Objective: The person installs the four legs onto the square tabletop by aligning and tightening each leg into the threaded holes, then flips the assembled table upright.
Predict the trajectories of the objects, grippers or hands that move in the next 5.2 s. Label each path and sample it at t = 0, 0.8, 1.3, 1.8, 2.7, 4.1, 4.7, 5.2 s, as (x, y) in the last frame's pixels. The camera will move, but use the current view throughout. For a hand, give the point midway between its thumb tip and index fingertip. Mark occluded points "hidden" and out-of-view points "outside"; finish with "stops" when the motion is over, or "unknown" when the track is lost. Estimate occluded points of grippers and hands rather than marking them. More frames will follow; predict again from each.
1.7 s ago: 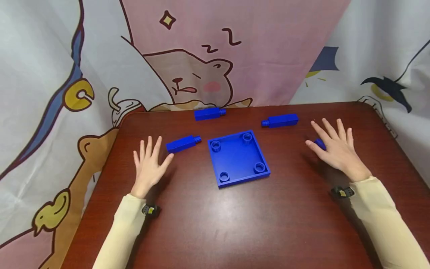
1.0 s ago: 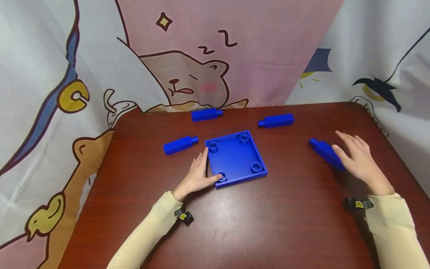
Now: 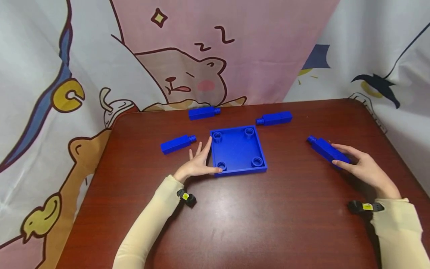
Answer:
blue table leg: (329, 152) (322, 147) (308, 145) (290, 136) (272, 126) (255, 124) stops
right hand: (339, 153) (336, 146) (321, 143) (304, 132) (283, 121) (256, 110) (262, 112) (264, 113)

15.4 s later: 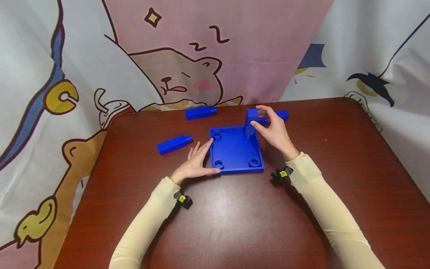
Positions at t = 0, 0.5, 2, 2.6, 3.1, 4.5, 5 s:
blue table leg: (272, 117) (272, 117) (272, 118) (281, 116) (290, 118) (271, 143) (261, 148)
right hand: (260, 114) (280, 115) (287, 115) (297, 109) (302, 107) (279, 131) (266, 137)

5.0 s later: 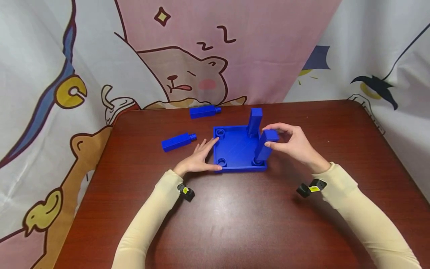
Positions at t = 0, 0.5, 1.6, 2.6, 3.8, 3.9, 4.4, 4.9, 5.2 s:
right hand: (270, 136) (264, 144) (265, 144) (262, 151) (268, 144) stops

